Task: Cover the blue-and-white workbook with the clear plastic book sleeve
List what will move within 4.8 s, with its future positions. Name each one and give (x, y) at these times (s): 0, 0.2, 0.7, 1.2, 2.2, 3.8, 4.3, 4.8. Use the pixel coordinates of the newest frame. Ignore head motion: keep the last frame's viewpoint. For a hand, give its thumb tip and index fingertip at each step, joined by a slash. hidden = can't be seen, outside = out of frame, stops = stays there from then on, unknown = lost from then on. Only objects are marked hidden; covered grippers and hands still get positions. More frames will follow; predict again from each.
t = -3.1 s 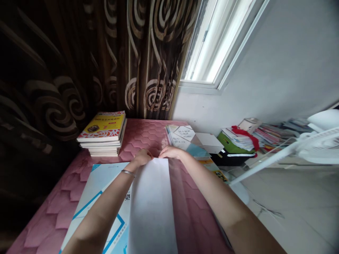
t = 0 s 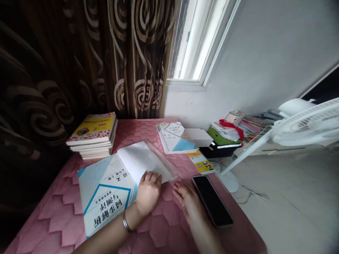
blue-and-white workbook: (126, 182) (125, 182) (125, 181) (125, 181) (126, 181) (130, 183) (139, 182) (157, 187)
clear plastic book sleeve: (165, 162) (164, 162) (162, 160) (161, 160) (161, 161) (163, 153) (161, 146) (145, 147)
left hand: (157, 183)/(162, 178) (160, 185)/(163, 181) (162, 186)/(165, 184) (161, 186)/(163, 186) (157, 188)/(158, 188) (123, 167)/(125, 162) (104, 168)/(104, 170) (128, 218)/(123, 227)
right hand: (177, 185)/(178, 182) (167, 183)/(168, 185) (164, 183)/(162, 187) (162, 185)/(161, 188) (161, 186)/(162, 190) (168, 172)/(171, 172) unknown

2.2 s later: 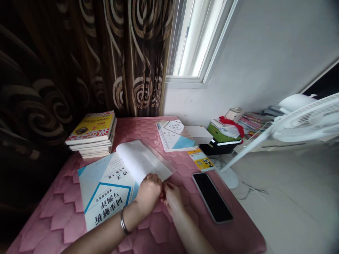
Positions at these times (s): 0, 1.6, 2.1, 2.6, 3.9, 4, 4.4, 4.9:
blue-and-white workbook: (126, 180) (130, 182) (140, 181) (157, 185) (153, 188) stops
clear plastic book sleeve: (161, 159) (163, 151) (161, 144) (145, 146) (138, 145) stops
left hand: (157, 185)/(158, 186) (123, 165)/(125, 161) (104, 167)/(104, 169) (128, 215)/(123, 225) (121, 175)/(120, 158) (121, 175)/(121, 159) (122, 175)/(123, 162) (123, 171)/(123, 162)
right hand: (161, 183)/(162, 188) (168, 170)/(171, 170) unknown

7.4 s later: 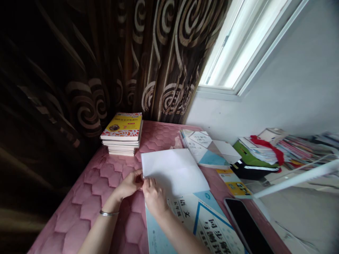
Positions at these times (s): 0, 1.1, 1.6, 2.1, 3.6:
blue-and-white workbook: (177, 195) (176, 197) (177, 195) (176, 195) (169, 195)
clear plastic book sleeve: (164, 145) (166, 152) (164, 153) (164, 150) (155, 147)
left hand: (146, 186)/(149, 180) (141, 174)/(137, 167) (178, 149)/(175, 149) (190, 146)/(190, 147) (157, 151)/(157, 149)
right hand: (147, 182)/(144, 184) (196, 166)/(198, 166) (200, 168)/(203, 166) (199, 167)/(200, 167) (204, 190)/(205, 190)

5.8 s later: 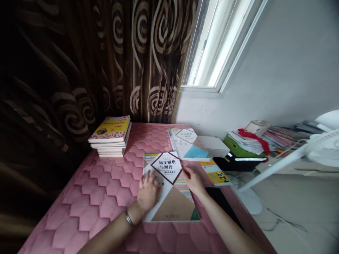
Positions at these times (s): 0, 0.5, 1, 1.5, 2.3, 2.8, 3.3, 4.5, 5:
blue-and-white workbook: (168, 187) (164, 184) (151, 183) (152, 183) (151, 182) (152, 181) (158, 164) (156, 164) (155, 167)
clear plastic book sleeve: (168, 187) (164, 184) (151, 183) (152, 183) (151, 182) (152, 181) (158, 164) (156, 164) (155, 167)
left hand: (157, 187)/(159, 179) (141, 171)/(139, 162) (161, 182)/(162, 172) (148, 178)/(146, 166) (129, 179)/(130, 171) (135, 169)/(135, 169) (137, 164)/(139, 154) (151, 153)/(151, 146) (145, 153)/(142, 147)
right hand: (183, 171)/(182, 167) (176, 163)/(174, 164) (158, 167)/(154, 161) (157, 159)/(161, 152) (168, 191)/(170, 180) (170, 173)/(170, 178) (173, 161)/(172, 158) (153, 151)/(154, 146) (159, 150)/(165, 146)

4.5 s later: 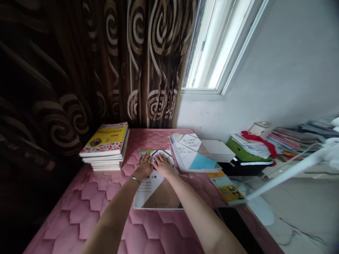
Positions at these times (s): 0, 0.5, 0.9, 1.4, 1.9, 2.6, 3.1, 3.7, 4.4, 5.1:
left hand: (152, 165)/(151, 156) (145, 165)/(141, 157) (134, 188)/(133, 180) (134, 195)/(138, 187) (142, 213)/(146, 210) (134, 209)/(136, 211) (134, 207)/(134, 202) (135, 204)/(134, 198) (173, 207)/(174, 202) (172, 207)/(170, 207)
right hand: (154, 162)/(156, 156) (161, 160)/(167, 155) (178, 195)/(175, 186) (178, 189)/(173, 185) (175, 202)/(171, 201) (173, 209)/(170, 211) (188, 204)/(184, 206) (183, 207)/(182, 203) (179, 207)/(179, 203) (179, 206)/(177, 202)

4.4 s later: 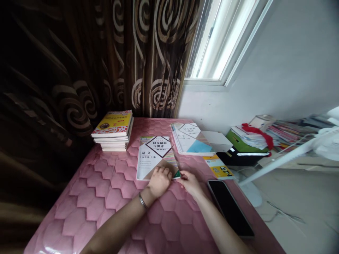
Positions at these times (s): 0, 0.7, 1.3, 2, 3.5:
left hand: (171, 178)/(172, 175) (170, 178)/(168, 179) (168, 179)/(168, 179) (137, 167)/(137, 163) (138, 179)/(139, 181)
right hand: (176, 178)/(176, 176) (176, 178)/(175, 176) (177, 177)/(178, 176) (177, 170)/(175, 169) (173, 180)/(171, 180)

